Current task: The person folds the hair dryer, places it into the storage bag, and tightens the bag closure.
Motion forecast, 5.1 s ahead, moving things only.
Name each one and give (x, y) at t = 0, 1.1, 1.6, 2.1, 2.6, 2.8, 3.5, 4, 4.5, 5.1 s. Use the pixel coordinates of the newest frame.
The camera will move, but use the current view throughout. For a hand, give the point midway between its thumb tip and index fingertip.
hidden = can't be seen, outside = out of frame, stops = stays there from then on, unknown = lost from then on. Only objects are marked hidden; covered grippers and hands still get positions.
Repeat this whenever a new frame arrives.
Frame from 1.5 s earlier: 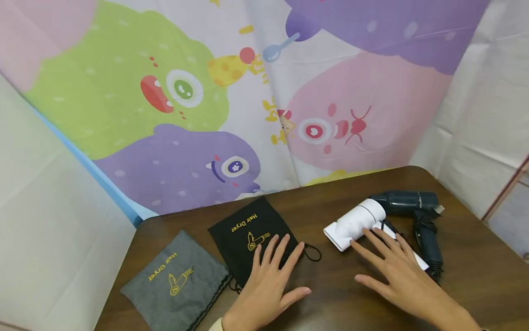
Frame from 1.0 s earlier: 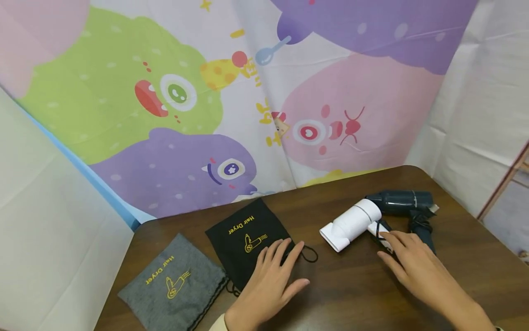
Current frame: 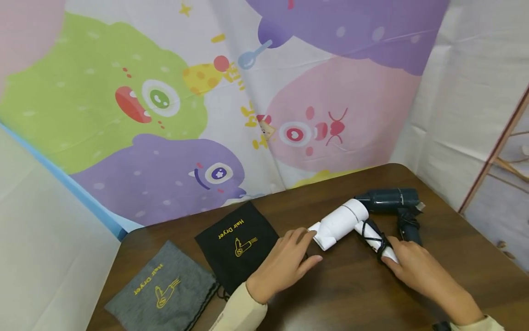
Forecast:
white hair dryer: (351, 221) (340, 234) (341, 235) (335, 227) (327, 226) (326, 230) (313, 261) (313, 262) (315, 255) (324, 249)
left hand: (313, 240) (325, 227) (327, 228) (320, 221) (313, 222) (310, 224) (301, 237) (303, 240) (302, 235) (305, 228)
right hand: (375, 246) (364, 260) (366, 259) (363, 246) (358, 246) (359, 248) (355, 259) (356, 259) (356, 254) (357, 248)

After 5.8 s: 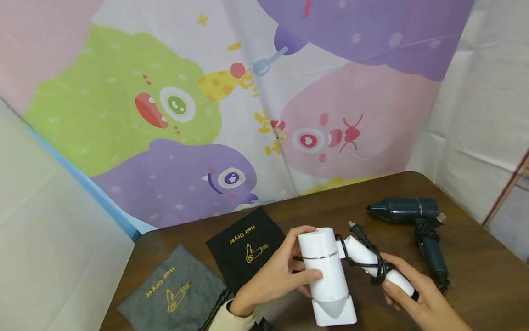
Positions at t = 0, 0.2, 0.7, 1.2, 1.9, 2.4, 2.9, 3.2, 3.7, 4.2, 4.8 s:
white hair dryer: (338, 268) (336, 271) (338, 270) (340, 269) (347, 274) (348, 275) (349, 279) (338, 264) (343, 265) (344, 270) (339, 276)
left hand: (313, 244) (311, 251) (314, 251) (313, 249) (317, 250) (319, 251) (312, 253) (305, 244) (304, 246) (266, 262) (262, 286)
right hand: (372, 263) (369, 267) (371, 267) (370, 268) (372, 272) (377, 276) (372, 277) (362, 260) (367, 264) (366, 268) (359, 271)

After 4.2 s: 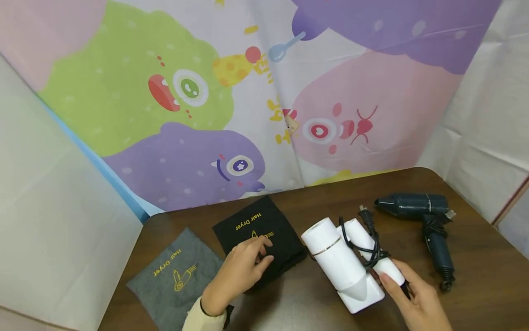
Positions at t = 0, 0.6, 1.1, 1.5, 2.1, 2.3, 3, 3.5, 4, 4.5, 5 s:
white hair dryer: (350, 261) (344, 267) (334, 281) (329, 287) (320, 316) (317, 320) (328, 283) (318, 293) (321, 278) (308, 289) (302, 301)
black drawstring storage bag: (260, 240) (258, 240) (260, 238) (260, 240) (273, 246) (279, 252) (275, 249) (272, 246) (273, 244) (268, 246) (256, 256)
left hand: (272, 250) (268, 273) (259, 239) (258, 232) (268, 245) (275, 257) (272, 262) (275, 262) (281, 266) (278, 259) (281, 259)
right hand: (372, 260) (365, 263) (354, 273) (352, 277) (342, 303) (337, 307) (345, 272) (337, 276) (336, 260) (320, 271) (322, 291)

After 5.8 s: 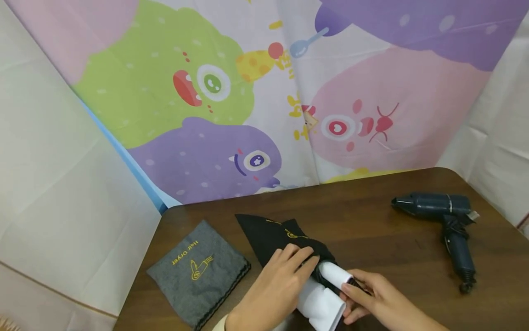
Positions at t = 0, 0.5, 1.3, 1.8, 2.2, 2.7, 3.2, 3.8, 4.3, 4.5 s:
white hair dryer: (322, 291) (327, 267) (319, 274) (321, 269) hidden hidden hidden hidden hidden hidden
black drawstring storage bag: (283, 241) (302, 232) (296, 239) (305, 240) (306, 242) (317, 246) (323, 256) (331, 265) stops
left hand: (304, 263) (301, 258) (306, 259) (308, 258) (317, 267) (322, 272) (324, 290) (303, 313) (299, 303) (302, 302)
right hand: (333, 279) (340, 257) (324, 260) (325, 256) (321, 258) (329, 250) (340, 276) (367, 266) (361, 275) (357, 274)

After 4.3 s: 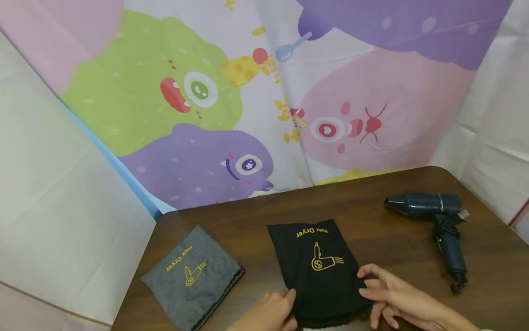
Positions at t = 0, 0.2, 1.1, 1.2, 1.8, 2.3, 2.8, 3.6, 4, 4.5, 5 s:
dark teal hair dryer: (441, 216) (441, 216) (441, 216) (441, 216) (441, 216) (441, 216) (441, 216) (441, 216) (438, 216) (415, 228) (411, 232)
left hand: (292, 306) (294, 306) (274, 309) (264, 309) (237, 315) (219, 320) (231, 318) (280, 282) (295, 261) (331, 236) (364, 221)
right hand: (353, 277) (349, 276) (386, 301) (393, 298) (411, 290) (422, 298) (425, 279) (445, 241) (438, 246) (431, 250) (431, 254)

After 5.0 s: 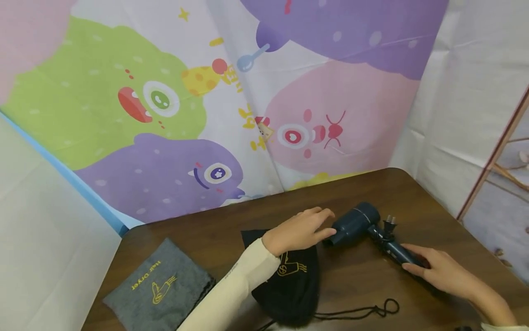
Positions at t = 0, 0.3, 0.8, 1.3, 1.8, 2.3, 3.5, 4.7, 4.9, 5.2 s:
dark teal hair dryer: (373, 230) (371, 231) (368, 234) (367, 224) (365, 221) (364, 216) (310, 276) (298, 268) stops
left hand: (329, 222) (344, 213) (355, 218) (355, 207) (353, 203) (337, 197) (293, 263) (279, 256) stops
right hand: (392, 250) (391, 251) (389, 254) (389, 242) (384, 239) (387, 237) (345, 274) (335, 271) (336, 271) (339, 272)

